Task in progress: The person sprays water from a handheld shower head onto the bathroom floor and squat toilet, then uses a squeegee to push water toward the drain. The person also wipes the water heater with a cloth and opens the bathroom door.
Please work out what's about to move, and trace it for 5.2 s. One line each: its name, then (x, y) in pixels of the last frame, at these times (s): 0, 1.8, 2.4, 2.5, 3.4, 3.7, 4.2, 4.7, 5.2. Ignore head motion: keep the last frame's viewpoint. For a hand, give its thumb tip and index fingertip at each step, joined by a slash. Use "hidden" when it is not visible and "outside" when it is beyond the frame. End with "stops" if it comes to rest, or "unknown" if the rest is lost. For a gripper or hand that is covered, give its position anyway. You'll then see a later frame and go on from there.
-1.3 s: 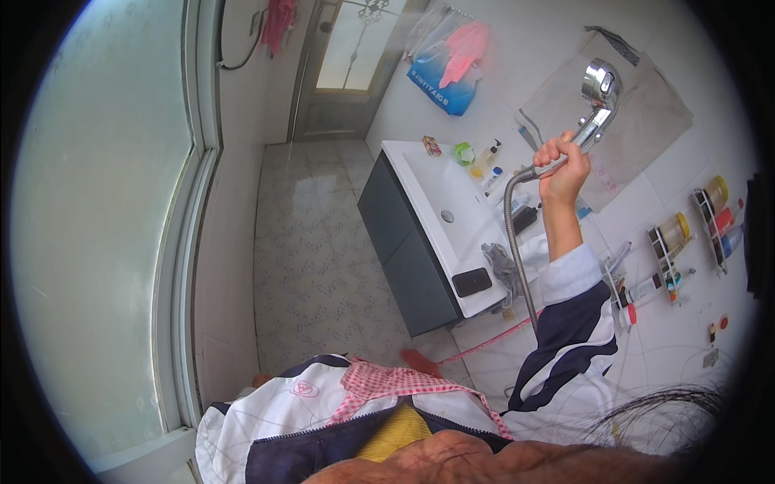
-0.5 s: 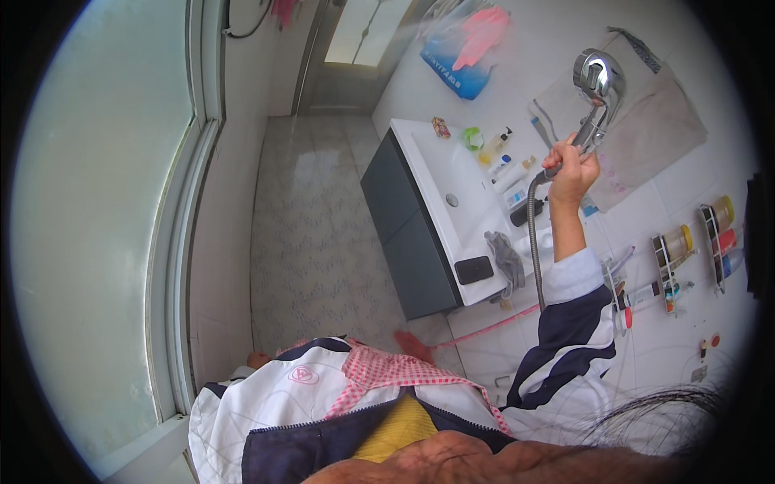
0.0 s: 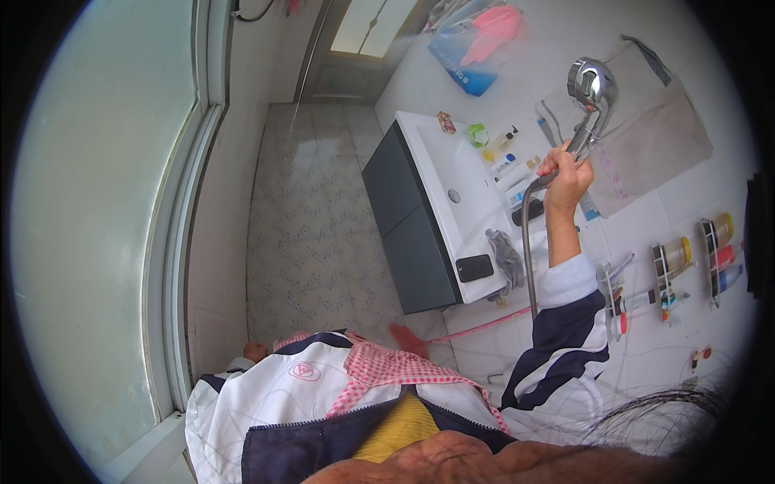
chrome handheld shower head: (592, 93) (587, 103) (585, 103) (583, 102) (594, 92) (598, 90) (599, 87) (574, 98) (436, 183)
left hand: (265, 349)/(263, 349) (271, 345)/(270, 347) (272, 338)/(272, 341) (272, 338)/(272, 341) (275, 337)/(276, 341) (277, 336)/(278, 340) (278, 337)/(279, 341) (313, 267)/(314, 266) (448, 264)/(438, 218)
right hand: (558, 151)/(560, 153) (552, 159)/(553, 159) (548, 159)/(550, 161) (546, 160)/(549, 163) (560, 154)/(560, 155) (565, 151)/(567, 153) (568, 149)/(571, 155) (544, 161)/(545, 164) (444, 233)/(455, 220)

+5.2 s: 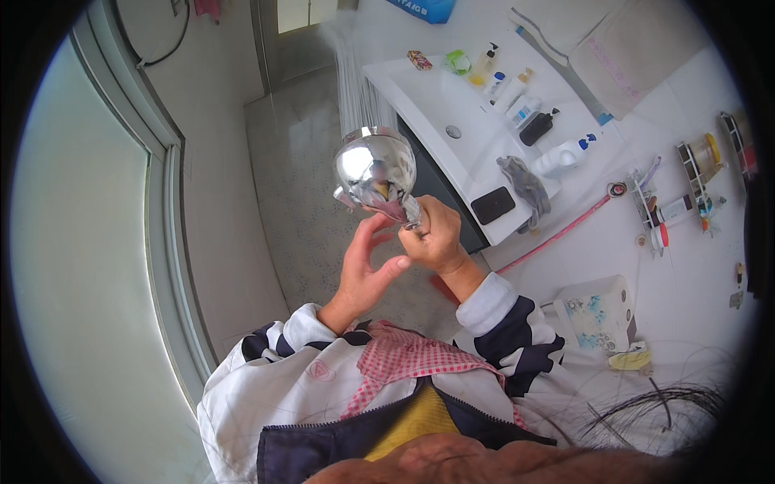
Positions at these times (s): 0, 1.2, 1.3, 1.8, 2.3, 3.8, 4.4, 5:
chrome handheld shower head: (379, 175) (307, 289) (303, 300) (306, 292) (281, 248) (284, 139) (318, 237) (323, 260)
left hand: (412, 258)/(390, 212) (380, 312)/(360, 276) (383, 315)/(362, 277) (385, 312)/(361, 274) (410, 279)/(381, 220) (396, 188)/(372, 137) (377, 267)/(366, 242) (380, 289)/(368, 266)
right hand: (404, 223)/(410, 207) (361, 305)/(355, 288) (362, 303)/(358, 289) (363, 303)/(362, 291) (377, 261)/(373, 243) (363, 183)/(365, 170) (358, 269)/(356, 252) (361, 290)/(354, 268)

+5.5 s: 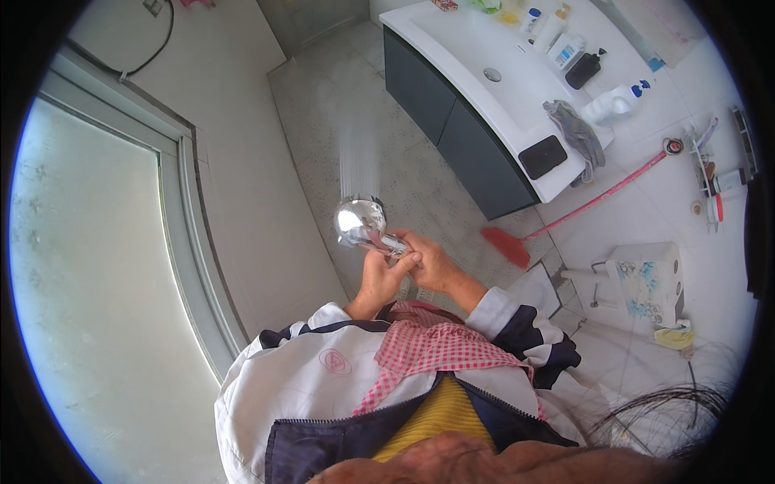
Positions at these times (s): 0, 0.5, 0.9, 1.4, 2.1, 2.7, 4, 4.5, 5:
chrome handheld shower head: (366, 225) (385, 232) (406, 247) (414, 251) (428, 236) (433, 235) (421, 269) (422, 272) (415, 285)
left hand: (416, 256)/(411, 246) (424, 261)/(422, 248) (440, 269)/(430, 249) (446, 307)/(438, 302) (437, 299)/(430, 295) (440, 296)/(434, 292) (448, 293)/(447, 289) (462, 300)/(465, 300) (453, 301)/(449, 296)
right hand: (400, 259)/(393, 235) (412, 263)/(404, 247) (436, 271)/(429, 258) (433, 271)/(426, 259) (446, 259)/(440, 247) (450, 259)/(444, 247) (442, 273)/(426, 261) (445, 275)/(429, 264) (443, 286)/(425, 271)

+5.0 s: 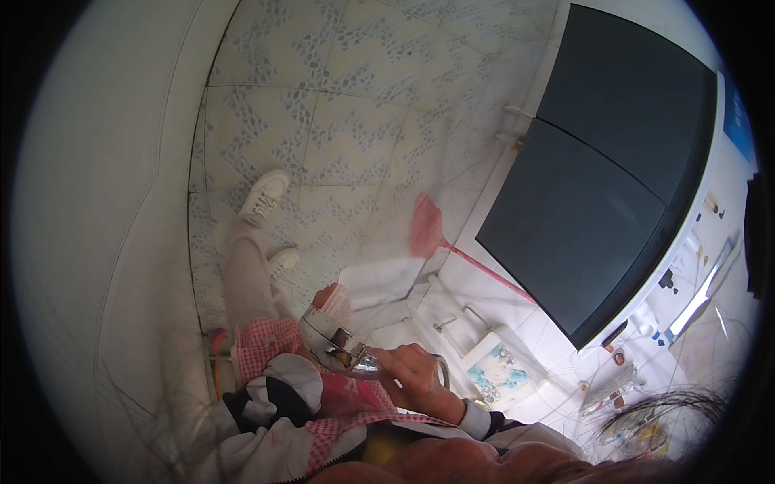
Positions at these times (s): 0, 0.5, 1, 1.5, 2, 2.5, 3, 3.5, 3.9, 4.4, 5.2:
chrome handheld shower head: (340, 345) (406, 429) hidden hidden hidden hidden hidden hidden hidden hidden hidden
left hand: (339, 310)/(336, 298) (291, 294)/(287, 281) (323, 254)/(319, 241) (281, 238)/(277, 229) (278, 225)/(275, 217) (266, 208)/(262, 205) (250, 229)/(245, 224) (229, 241)/(222, 239) (227, 245)/(219, 243) (217, 249)/(210, 247) (215, 252)/(210, 249)
right hand: (382, 372)/(375, 349) (459, 445)/(478, 438) unknown

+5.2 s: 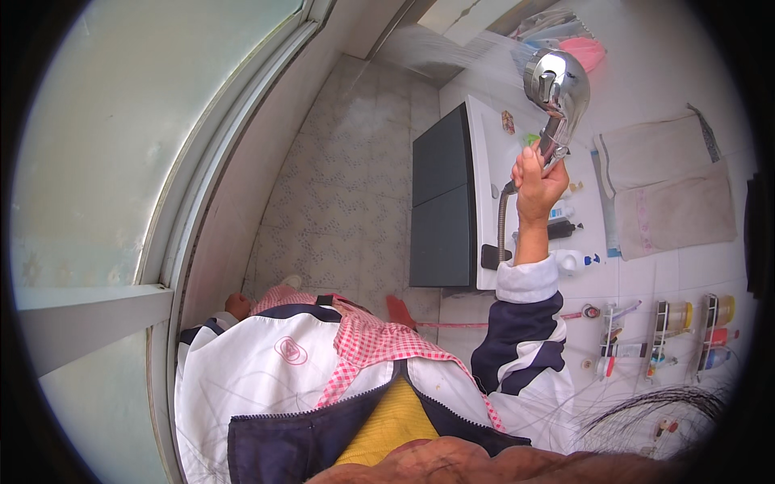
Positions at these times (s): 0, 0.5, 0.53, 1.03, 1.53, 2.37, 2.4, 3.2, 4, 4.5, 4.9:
chrome handheld shower head: (557, 93) (566, 98) (568, 99) (551, 111) (516, 131) (438, 220) (437, 227) (356, 310) (363, 356) (354, 375) (353, 394)
left hand: (247, 301)/(244, 302) (247, 300)/(244, 301) (247, 300)/(244, 301) (245, 303)/(243, 304) (241, 304)/(239, 305) (254, 278)/(253, 276) (253, 277)/(252, 275) (278, 255)/(278, 254) (268, 269)/(268, 267) (274, 276)/(274, 274) (274, 277)/(274, 274)
right hand: (526, 148)/(529, 149) (532, 151)/(535, 153) (532, 151)/(535, 153) (518, 158)/(520, 161) (493, 178)/(497, 183) (430, 261)/(434, 265) (429, 267)/(433, 271) (342, 343)/(354, 348) (342, 386)/(349, 391) (333, 400)/(339, 404) (332, 416)/(337, 421)

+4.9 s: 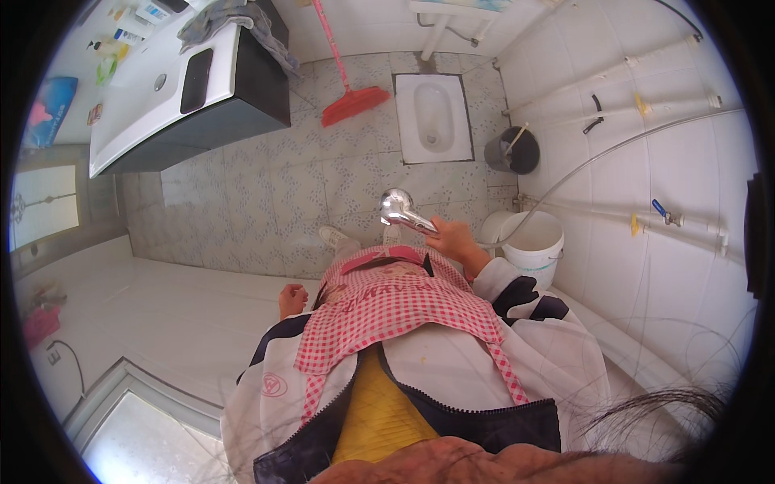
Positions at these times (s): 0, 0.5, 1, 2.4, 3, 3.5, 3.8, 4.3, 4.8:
chrome handheld shower head: (401, 209) (405, 199) (413, 205) (377, 168) (398, 143) (416, 123) (366, 137) (368, 141) (382, 150)
right hand: (428, 236)/(435, 228) (435, 225)/(444, 217) (440, 233)/(448, 224) (413, 196)/(419, 185) (430, 175)/(439, 168) (444, 160)/(453, 156) (410, 163)/(420, 154) (407, 169)/(415, 158) (420, 178)/(427, 169)

